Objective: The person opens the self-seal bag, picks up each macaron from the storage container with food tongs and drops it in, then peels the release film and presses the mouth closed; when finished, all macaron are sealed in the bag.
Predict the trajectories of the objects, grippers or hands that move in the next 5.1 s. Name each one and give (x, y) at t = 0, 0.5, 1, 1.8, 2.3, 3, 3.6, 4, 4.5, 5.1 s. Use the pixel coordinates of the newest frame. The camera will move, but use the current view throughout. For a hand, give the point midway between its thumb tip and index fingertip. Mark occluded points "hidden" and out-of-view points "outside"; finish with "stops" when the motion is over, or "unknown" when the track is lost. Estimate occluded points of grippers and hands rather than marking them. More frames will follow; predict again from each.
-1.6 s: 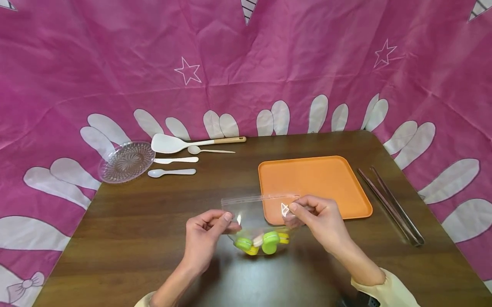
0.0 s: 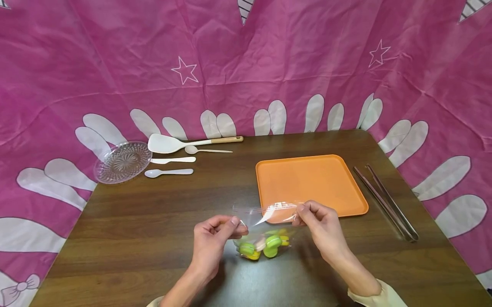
clear self-seal bag of macarons: (264, 233) (265, 235) (252, 242) (248, 243) (249, 244) (251, 243) (253, 242) (253, 244) (255, 244) (264, 242)
thin clear release film strip: (268, 207) (268, 207) (270, 209) (290, 203) (290, 201) (289, 200) (289, 200) (293, 204) (292, 204) (268, 215)
left hand: (237, 222) (238, 221) (238, 219) (241, 223) (244, 226) (247, 226) (248, 227) (248, 227) (248, 229) (246, 226)
right hand: (295, 212) (301, 208) (251, 223) (236, 218) (240, 220) (241, 222) (246, 222) (242, 225) (247, 228) (268, 207)

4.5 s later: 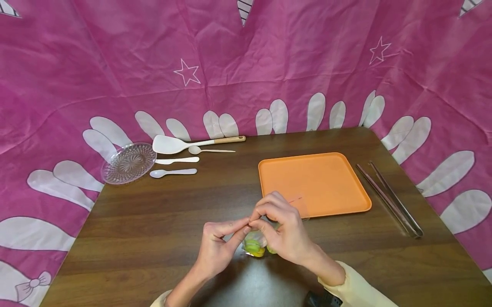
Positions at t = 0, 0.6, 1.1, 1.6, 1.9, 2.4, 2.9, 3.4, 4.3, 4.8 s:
clear self-seal bag of macarons: (257, 239) (266, 237) (268, 236) stops
thin clear release film strip: (293, 200) (269, 212) (275, 210) (301, 201) (321, 197) (336, 193) (366, 190) (383, 199) (391, 197) (391, 197)
right hand: (248, 224) (269, 203) (279, 199) (321, 183) (348, 175) (373, 172) (391, 169) (397, 177) (407, 171) (306, 209)

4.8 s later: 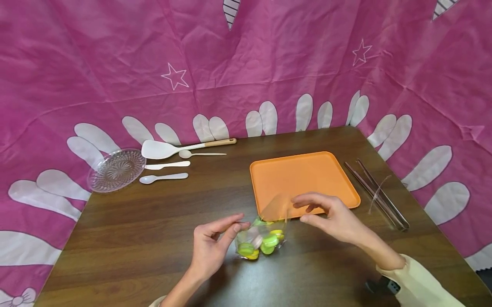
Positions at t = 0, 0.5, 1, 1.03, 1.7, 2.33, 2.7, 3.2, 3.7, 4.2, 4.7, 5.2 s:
left hand: (240, 223) (228, 219) (229, 217) (229, 218) (226, 217) (226, 215) (230, 218) (229, 217) (226, 222) (226, 225) (226, 226) (227, 210)
right hand: (297, 207) (285, 211) (285, 209) (285, 209) (286, 209) (286, 207) (286, 207) (287, 208) (289, 213) (291, 214) (294, 215) (295, 215)

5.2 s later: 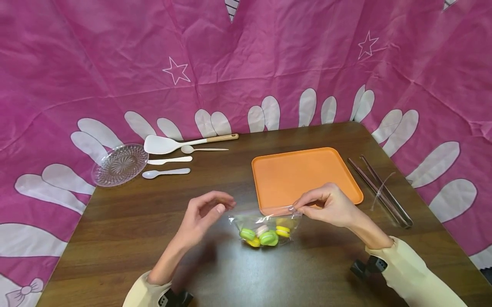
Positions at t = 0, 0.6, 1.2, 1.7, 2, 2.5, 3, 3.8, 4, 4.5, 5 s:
left hand: (227, 206) (240, 218) (239, 220) (240, 221) (248, 222) (255, 224) (248, 223) (242, 223) (241, 223) (248, 227) (240, 227)
right hand: (296, 212) (296, 214) (296, 208) (291, 216) (290, 215) (263, 226) (281, 221) (288, 218) (288, 218) (268, 224) (277, 224)

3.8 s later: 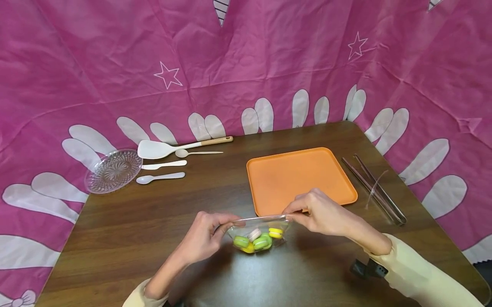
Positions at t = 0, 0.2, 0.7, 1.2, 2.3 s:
clear self-seal bag of macarons: (258, 234) (258, 234) (255, 238) (253, 238) (222, 196)
left hand: (236, 226) (235, 226) (243, 229) (235, 230) (192, 189)
right hand: (282, 220) (282, 220) (263, 226) (271, 226) (242, 183)

